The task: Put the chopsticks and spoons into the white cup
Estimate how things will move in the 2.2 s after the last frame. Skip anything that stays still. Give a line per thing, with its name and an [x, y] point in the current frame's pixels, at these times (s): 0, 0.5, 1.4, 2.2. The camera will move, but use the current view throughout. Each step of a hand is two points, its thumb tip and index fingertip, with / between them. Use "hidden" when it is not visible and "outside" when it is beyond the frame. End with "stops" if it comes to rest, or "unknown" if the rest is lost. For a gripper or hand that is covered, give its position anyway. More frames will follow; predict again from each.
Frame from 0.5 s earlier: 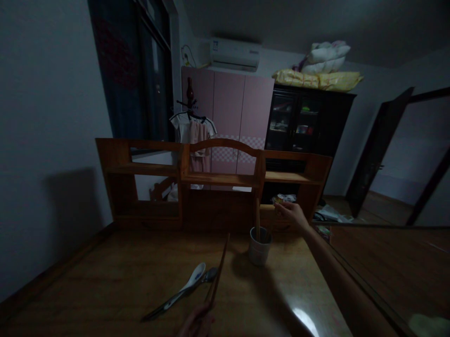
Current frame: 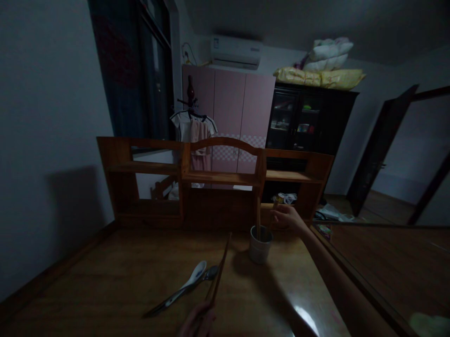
bunch of brown wooden chopsticks: hidden [196, 279] [232, 267] [235, 280]
right hand: [271, 210]/[272, 213] [288, 208]/[289, 206] [230, 273]/[226, 270] [230, 290]/[228, 291]

